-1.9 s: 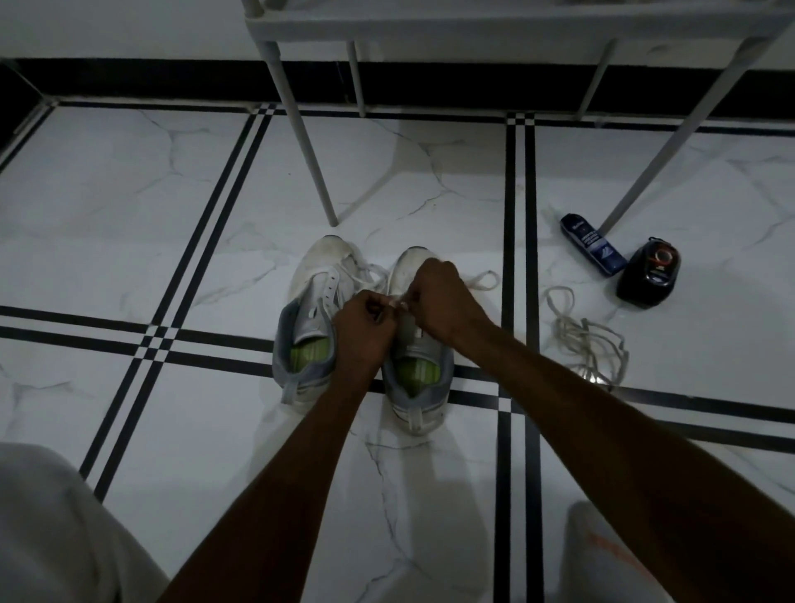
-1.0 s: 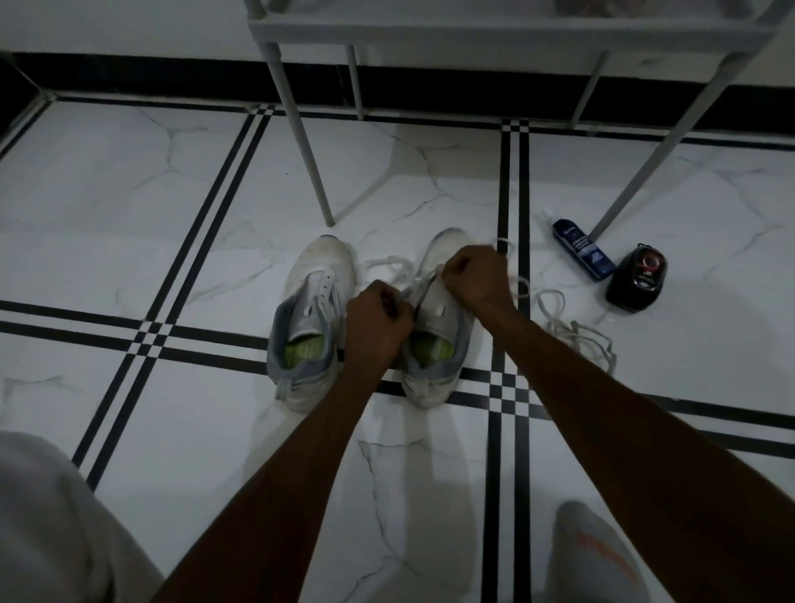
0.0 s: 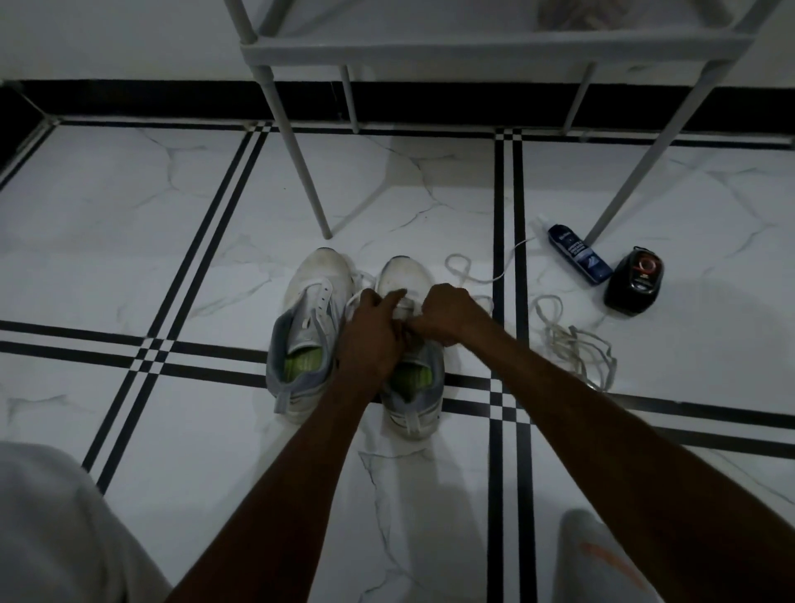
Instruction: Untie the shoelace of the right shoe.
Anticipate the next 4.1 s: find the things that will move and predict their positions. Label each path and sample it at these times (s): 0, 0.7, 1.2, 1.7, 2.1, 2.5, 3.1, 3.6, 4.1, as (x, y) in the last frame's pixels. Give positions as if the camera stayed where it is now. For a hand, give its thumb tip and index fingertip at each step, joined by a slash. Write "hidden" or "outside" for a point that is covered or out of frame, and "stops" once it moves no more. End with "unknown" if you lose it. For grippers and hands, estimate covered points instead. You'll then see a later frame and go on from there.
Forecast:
worn off-white shoelace: (416, 298) (412, 302) (423, 303) (422, 297) (370, 299) (409, 302) (394, 294) (407, 294) (397, 288)
left hand: (400, 318)/(401, 292) (395, 295)/(377, 311) (408, 312)/(412, 309) (414, 307)/(415, 291) (320, 261)/(305, 243) (391, 287)/(391, 286) (379, 283)/(379, 277) (416, 316)/(412, 306) (410, 290)/(384, 277)
right hand: (404, 322)/(428, 320) (428, 313)/(439, 322) (420, 314)/(440, 324) (419, 315)/(437, 321) (427, 315)/(446, 325) (426, 316)/(445, 324) (434, 316)/(445, 322) (424, 318)/(440, 324) (429, 321)/(437, 316)

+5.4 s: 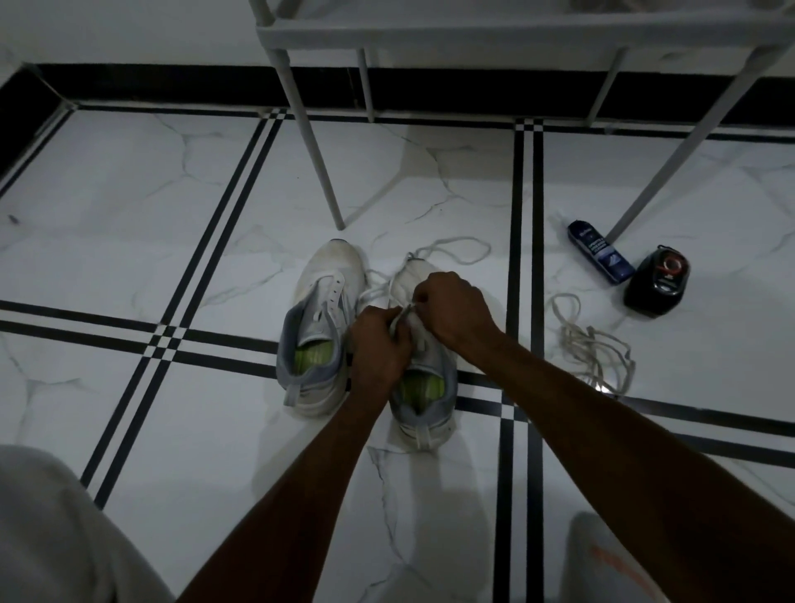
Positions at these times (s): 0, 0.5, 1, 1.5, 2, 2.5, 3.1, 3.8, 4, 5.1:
white and grey sneaker: (421, 358) (420, 358) (419, 354) (416, 357) (420, 352) (430, 346) (430, 346) (430, 346) (430, 346) (387, 337)
worn off-white shoelace: (416, 274) (424, 276) (437, 265) (441, 265) (458, 266) (476, 267) (572, 265) (592, 331) (603, 337) (603, 337)
left hand: (401, 320)/(404, 335) (403, 318)/(408, 331) (398, 321)/(396, 317) (398, 320)/(400, 338) (408, 270)/(387, 264) (433, 252)/(436, 239) (519, 257)/(510, 247) (562, 301)/(565, 304) (492, 274)/(495, 279) (400, 265)/(393, 253)
right hand: (420, 300)/(422, 308) (414, 311)/(418, 314) (474, 252)/(472, 255) (414, 307)/(418, 314) (464, 278)/(466, 279) (483, 273)/(479, 275) (594, 249)/(584, 250) (617, 330)/(627, 324) (606, 279)/(615, 274) (419, 276)/(445, 260)

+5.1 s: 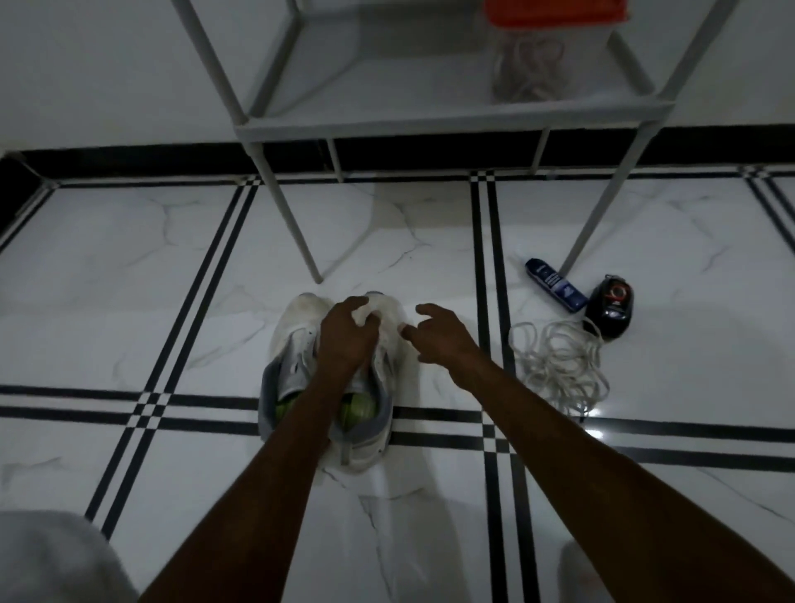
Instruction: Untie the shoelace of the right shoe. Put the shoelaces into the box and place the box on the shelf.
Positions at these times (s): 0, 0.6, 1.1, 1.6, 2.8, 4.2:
clear plastic box: (549, 60) (549, 60) (530, 58) (481, 53) (457, 317) (458, 302)
red plastic lid: (554, 10) (554, 10) outside outside (456, 289) (354, 287)
clean white shoelaces: (529, 67) (525, 79) (521, 88) (477, 93) hidden (438, 321)
left hand: (375, 315)/(367, 304) outside/(507, 25) outside/(483, 23) outside (430, 275)/(420, 270) (330, 298)/(333, 287)
right hand: (393, 324)/(416, 306) (591, 1)/(597, 7) outside outside (493, 285)/(491, 279) (454, 321)/(455, 316)

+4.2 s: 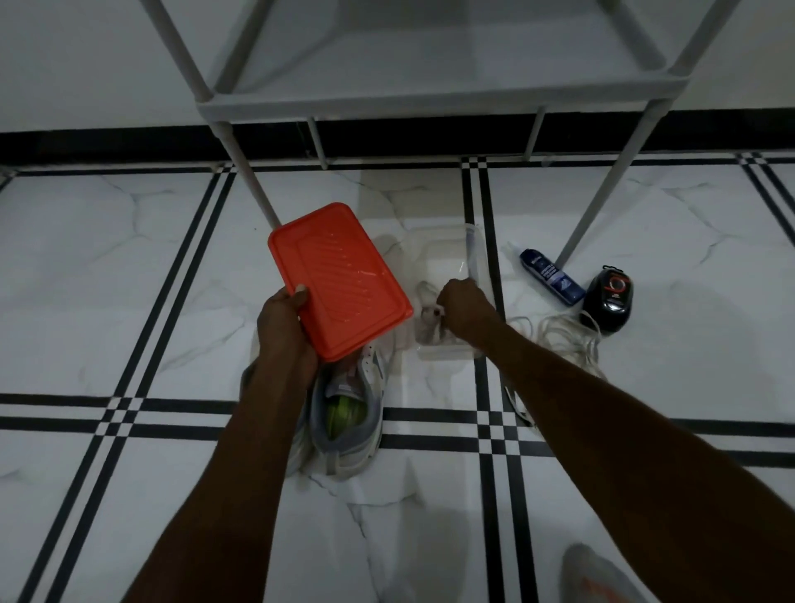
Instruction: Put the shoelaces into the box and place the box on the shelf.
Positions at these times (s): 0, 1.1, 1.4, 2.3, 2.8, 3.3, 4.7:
worn off-white shoelace: (562, 342) (562, 342) (547, 365) (534, 272) (448, 249) (444, 304) (440, 315)
worn off-white shoelace: (566, 348) (566, 348) (551, 383) (536, 281) (448, 257) (444, 307) (444, 320)
red plastic lid: (339, 281) (374, 268) (384, 274) (382, 270) (331, 272) (329, 275) (321, 284)
clean white shoelaces: (430, 316) (452, 417) stops
left hand: (313, 294)/(316, 282) (353, 284)/(358, 274) (361, 288)/(363, 274) (358, 286)/(361, 269) (311, 287)/(323, 277) (308, 289)/(314, 278) (300, 297)/(306, 282)
right hand: (447, 316)/(448, 310) (488, 400)/(482, 382) (529, 404)/(556, 325) (553, 259)/(544, 259) (469, 240)/(472, 231) (482, 256)/(477, 245) (426, 289)/(428, 285)

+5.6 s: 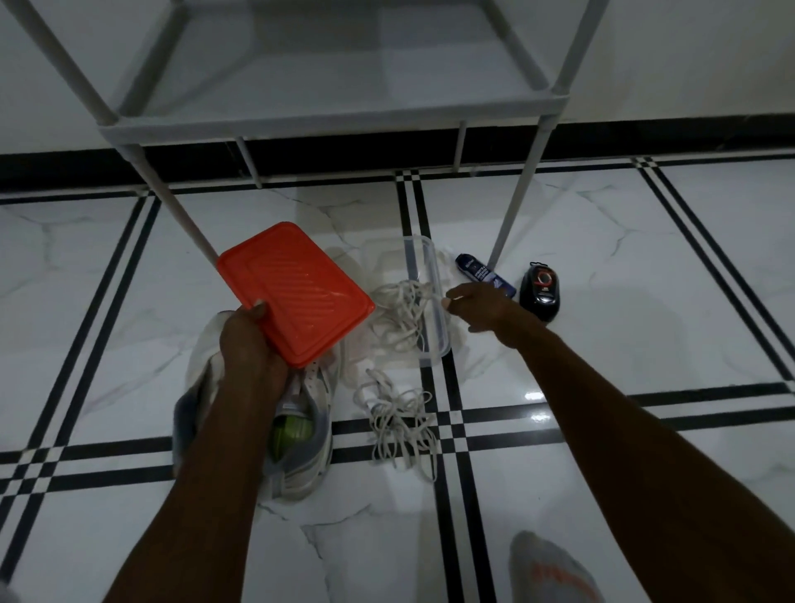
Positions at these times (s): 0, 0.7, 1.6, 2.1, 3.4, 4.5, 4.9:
clear plastic box: (402, 301) (402, 301) (405, 318) (404, 314) (407, 255) (423, 28) (423, 53)
red plastic lid: (296, 293) (326, 295) (402, 288) (401, 287) (410, 186) outside outside
left hand: (274, 306)/(280, 292) (301, 300)/(301, 292) (362, 287)/(360, 280) (359, 291)/(359, 284) (340, 181)/(330, 162) outside outside
right hand: (445, 306)/(447, 303) (418, 273)/(419, 278) (433, 291)/(440, 291) (435, 295)/(439, 294) (470, 184)/(465, 164) outside outside

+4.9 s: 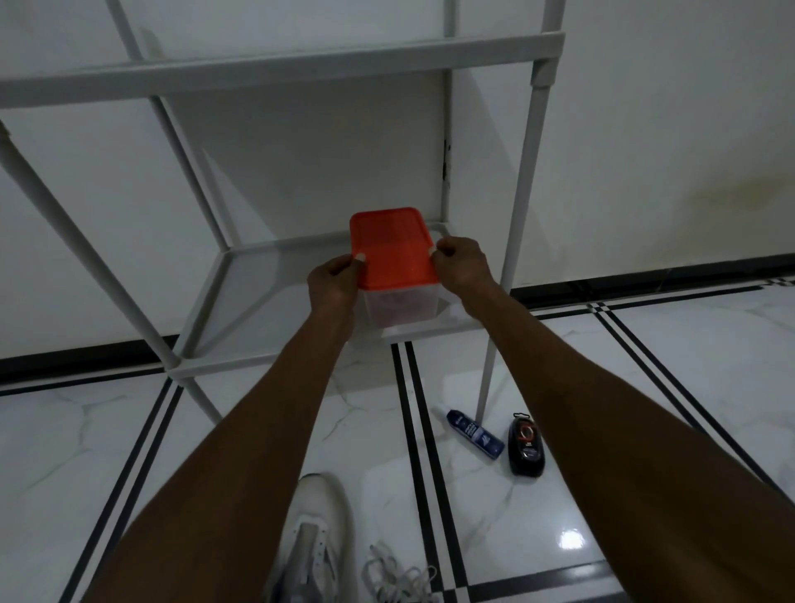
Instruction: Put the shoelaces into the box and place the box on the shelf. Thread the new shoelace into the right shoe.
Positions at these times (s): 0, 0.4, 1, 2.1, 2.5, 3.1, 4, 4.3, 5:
white and grey sneaker: (312, 547) (312, 547) (312, 547) (312, 547) (312, 547) (312, 547) (312, 547) (312, 547) outside
clean white shoelaces: (400, 578) (400, 578) outside (400, 568) (396, 575) (384, 583) (381, 587) outside (394, 582)
left hand: (365, 262)/(361, 261) (363, 355)/(368, 359) (380, 563)/(375, 556) (263, 342)/(284, 351) (348, 404)/(342, 433) (318, 438)/(310, 474) (303, 466)/(304, 496) (312, 483)/(312, 514) (309, 543)/(303, 530)
right hand: (436, 251)/(426, 258) (418, 345)/(416, 350) (407, 527)/(412, 533) (426, 437)/(427, 453) (383, 426)/(372, 439) (368, 450)/(362, 462) (357, 469)/(352, 476) (327, 502)/(324, 459) (355, 503)/(358, 502)

